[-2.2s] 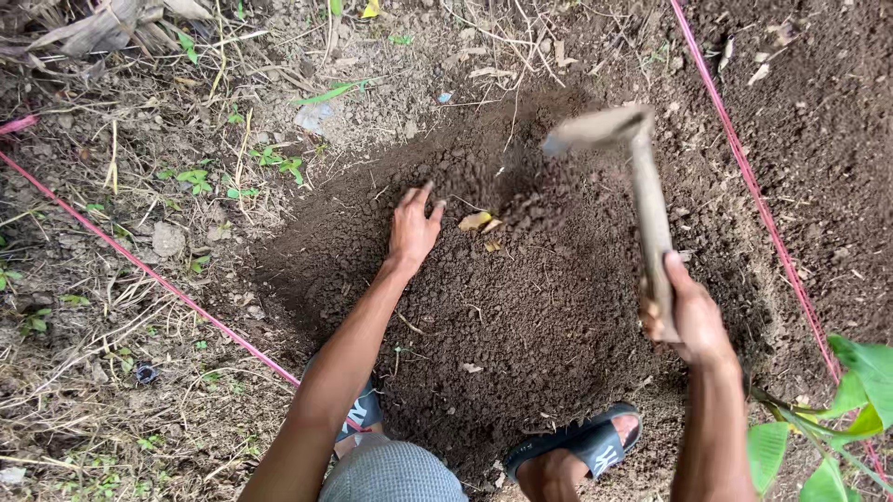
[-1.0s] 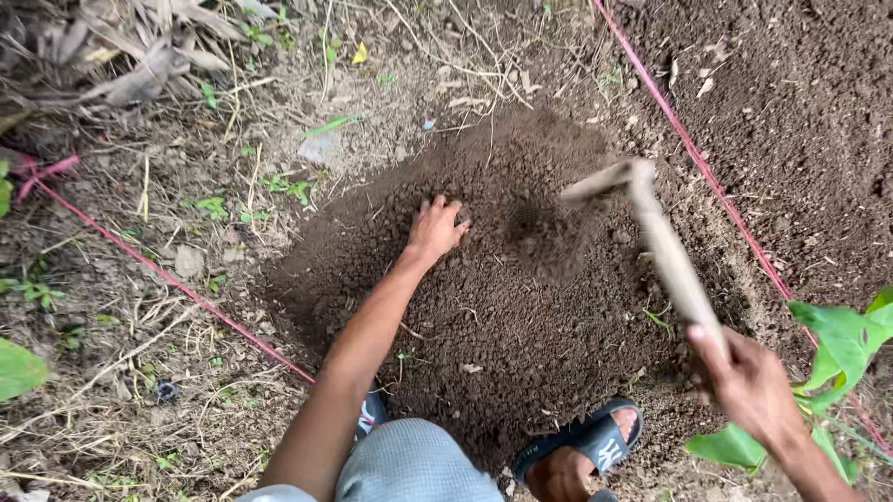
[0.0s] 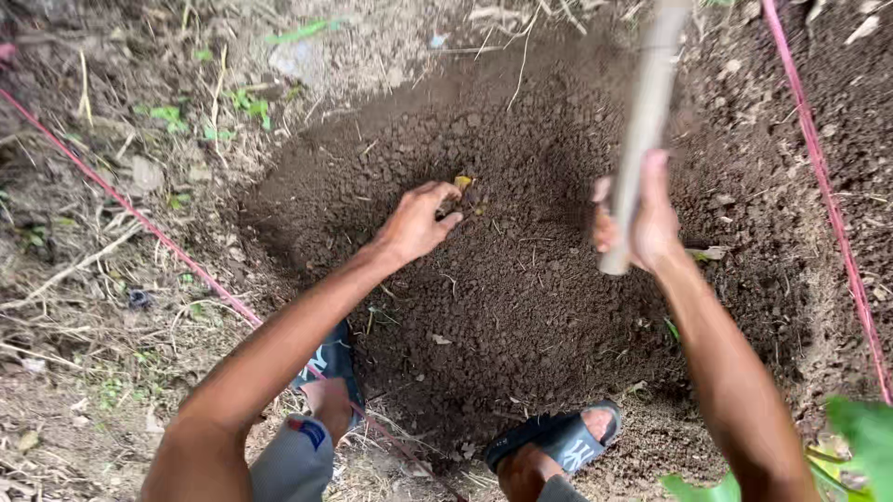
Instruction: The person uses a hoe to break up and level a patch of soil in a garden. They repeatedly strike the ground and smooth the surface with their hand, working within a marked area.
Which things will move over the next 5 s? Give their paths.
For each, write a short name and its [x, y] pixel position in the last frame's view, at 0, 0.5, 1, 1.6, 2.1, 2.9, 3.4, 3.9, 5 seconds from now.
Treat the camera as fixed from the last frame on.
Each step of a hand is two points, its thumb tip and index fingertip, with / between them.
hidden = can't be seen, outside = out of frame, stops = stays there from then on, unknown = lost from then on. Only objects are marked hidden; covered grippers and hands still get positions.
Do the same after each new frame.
short wooden-handled hoe: [647, 112] [703, 148] [651, 169] [607, 191] [541, 176] [620, 165] [618, 206] outside [662, 42]
dry yellow-brown leaf: [462, 183] [462, 183] [462, 183] [462, 183] [462, 183] [519, 169] [597, 109] stops
left hand: [468, 210]/[460, 200] [417, 177]/[404, 181] [466, 166]/[446, 137] [440, 163]/[426, 150] [391, 178]/[395, 158] [383, 183]/[373, 195] [429, 176]/[406, 154] [401, 325]/[398, 275] [436, 305]/[435, 269]
right hand: [650, 161]/[596, 207] [721, 209]/[701, 229] [681, 221]/[662, 251] [639, 236]/[648, 247] [568, 213]/[580, 226] [664, 237]/[660, 252] [626, 258]/[621, 279] [880, 154]/[828, 180] [640, 157]/[640, 150]

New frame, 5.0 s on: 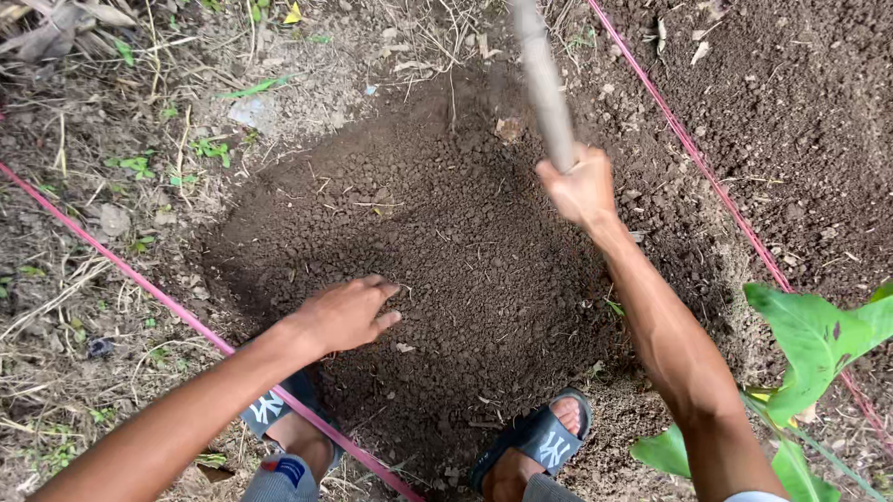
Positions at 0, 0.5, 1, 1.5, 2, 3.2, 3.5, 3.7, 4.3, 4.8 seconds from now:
short wooden-handled hoe: [541, 77] [517, 116] [527, 115] [530, 106] [610, 92] [563, 92] [568, 94] [615, 92] [626, 90] [662, 97]
left hand: [395, 315]/[392, 285] [387, 309]/[382, 280] [387, 299]/[382, 271] [378, 291]/[369, 264] [361, 289]/[352, 264] [363, 286]/[354, 262] [359, 295]/[350, 268] [357, 288]/[347, 260] [376, 282]/[367, 256] [369, 284]/[356, 257]
right hand: [548, 165]/[548, 160] [549, 196]/[559, 179] [536, 195]/[546, 191] [535, 187]/[541, 182] [552, 149]/[555, 164] [530, 171]/[533, 173] [584, 142]/[566, 190] [599, 146]/[561, 183] [589, 162]/[559, 185] [625, 159]/[579, 182]

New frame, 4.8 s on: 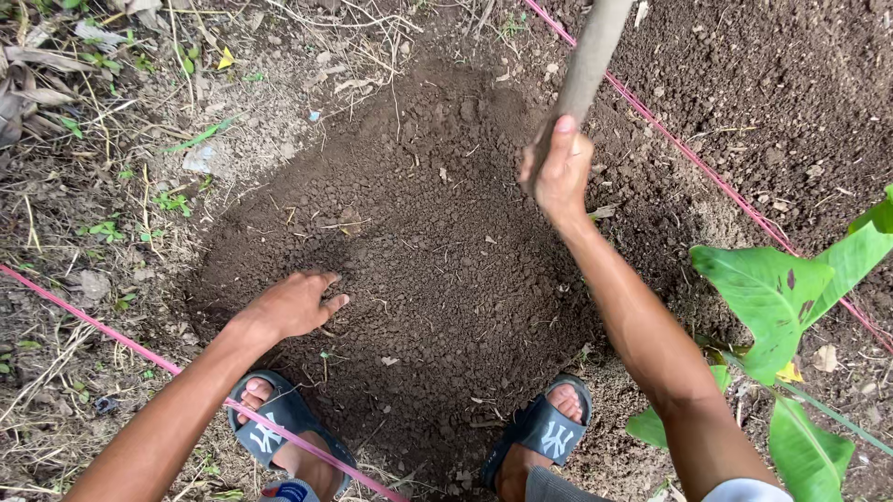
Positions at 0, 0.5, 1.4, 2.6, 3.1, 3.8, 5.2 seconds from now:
short wooden-handled hoe: [592, 59] [571, 64] [519, 134] [561, 118] [527, 133] [535, 142] [510, 104]
left hand: [347, 297]/[333, 273] [348, 299]/[334, 273] [371, 282]/[359, 256] [364, 284]/[354, 259] [369, 279]/[356, 255] [370, 276]/[360, 250] [377, 188]/[356, 158]
right hand: [567, 128]/[532, 159] [564, 130]/[537, 165] [529, 175]/[519, 216] [573, 164]/[552, 204] [529, 173]/[517, 211] [558, 183]/[535, 221] [521, 121]/[489, 168]

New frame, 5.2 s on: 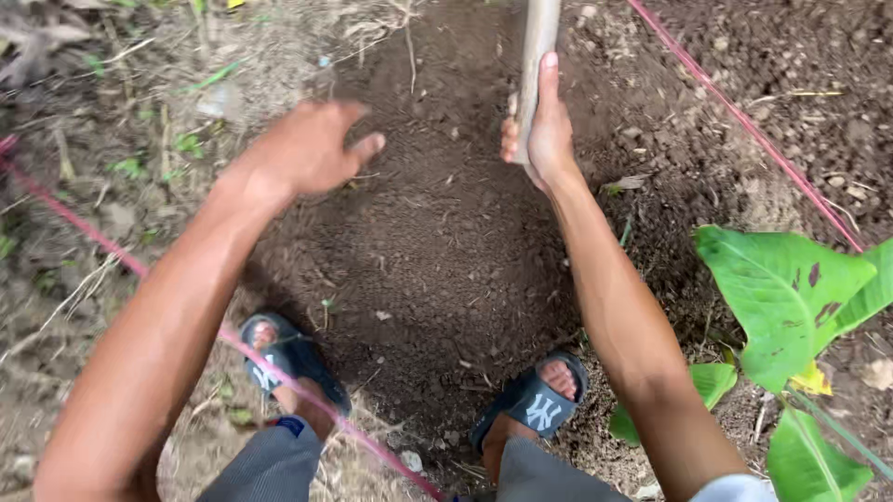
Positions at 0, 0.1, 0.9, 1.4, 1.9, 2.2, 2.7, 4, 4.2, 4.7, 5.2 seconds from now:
short wooden-handled hoe: [539, 49] [506, 69] [688, 122] [782, 166] [685, 120] [536, 157] [595, 88] [561, 208] [606, 240] [461, 145] [591, 103]
dry yellow-brown leaf: hidden hidden [507, 70] [507, 70] [507, 70] [507, 70] [507, 70] hidden hidden hidden [372, 174]
left hand: [380, 139]/[364, 106] [366, 86]/[343, 59] [442, 114]/[445, 108] [537, 122]/[520, 96] [451, 164]/[445, 137] [447, 194]/[424, 193] [430, 199]/[404, 210] [439, 154]/[417, 126] [423, 172]/[412, 141] [388, 151]/[364, 173] [393, 153]/[396, 157]
right hand: [550, 70]/[510, 125] [505, 99]/[484, 151] [642, 154]/[607, 188] [724, 249]/[669, 261] [680, 182]/[658, 217] [537, 155]/[521, 198] [587, 117]/[548, 152] [584, 217]/[547, 252] [624, 293]/[615, 325] [459, 158]/[462, 190] [580, 132]/[550, 166]

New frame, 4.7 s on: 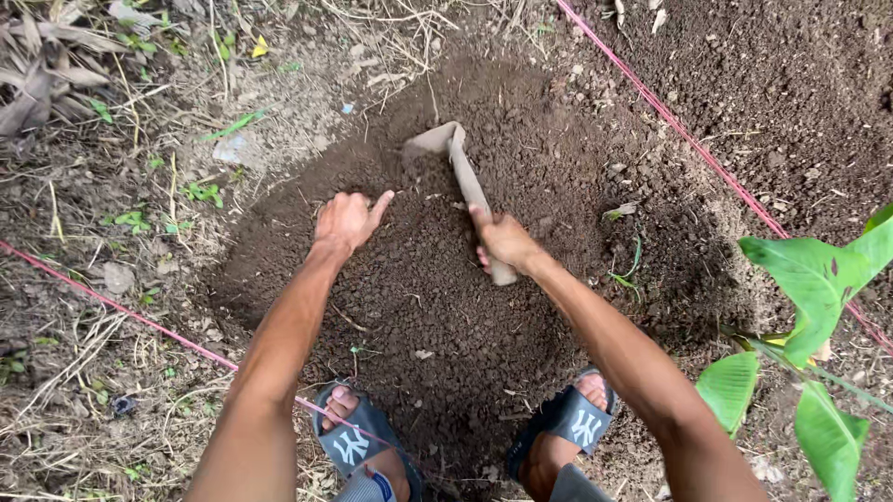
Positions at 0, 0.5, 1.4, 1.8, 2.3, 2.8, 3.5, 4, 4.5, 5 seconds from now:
short wooden-handled hoe: [469, 185] [580, 147] [537, 197] [481, 221] [581, 184] [638, 181] [610, 148] [598, 137] [588, 144] [548, 178]
dry yellow-brown leaf: hidden [374, 216] [394, 221] [383, 194] hidden hidden [429, 226] [403, 225] [414, 227] [399, 225]
left hand: [391, 194]/[365, 216] [396, 196]/[395, 199] [406, 232]/[406, 233] [402, 238]/[402, 236] [419, 196]/[393, 166] [400, 219]/[394, 206] [443, 243]/[432, 235] [417, 232]/[408, 234] [431, 224]/[402, 252] [405, 237]/[401, 235]
right hand: [471, 197]/[469, 225] [572, 170]/[548, 200] [572, 233]/[571, 257] [496, 239]/[488, 268] [572, 227]/[554, 249] [635, 241]/[612, 261] [601, 190]/[572, 211] [607, 171]/[580, 193] [603, 191]/[588, 225] [571, 216]/[569, 247]

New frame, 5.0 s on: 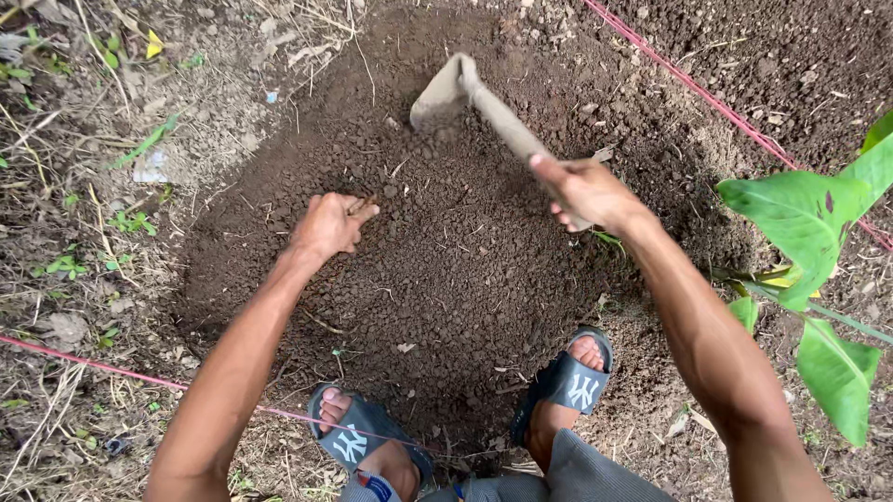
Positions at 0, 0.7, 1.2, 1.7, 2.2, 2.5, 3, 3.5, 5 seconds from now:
short wooden-handled hoe: [508, 125] [631, 106] [591, 155] [744, 30] [588, 83] [793, 53] [643, 34] [547, 103] [587, 35]
dry yellow-brown leaf: [357, 205] [339, 192] [320, 156] stops
left hand: [370, 215]/[367, 213] [342, 214]/[327, 188] [341, 215]/[334, 199] [391, 182]/[366, 187] [386, 204]/[383, 202] [396, 226]/[387, 217] [381, 223]/[370, 215] [392, 217]/[396, 199] [377, 225]/[378, 216]
right hand: [538, 164]/[543, 198] [661, 168]/[641, 200] [617, 229]/[605, 244] [636, 149]/[637, 180] [576, 170]/[576, 170] [653, 120]/[650, 129] [616, 164]/[615, 165] [545, 185]/[552, 184] [565, 161]/[567, 164]

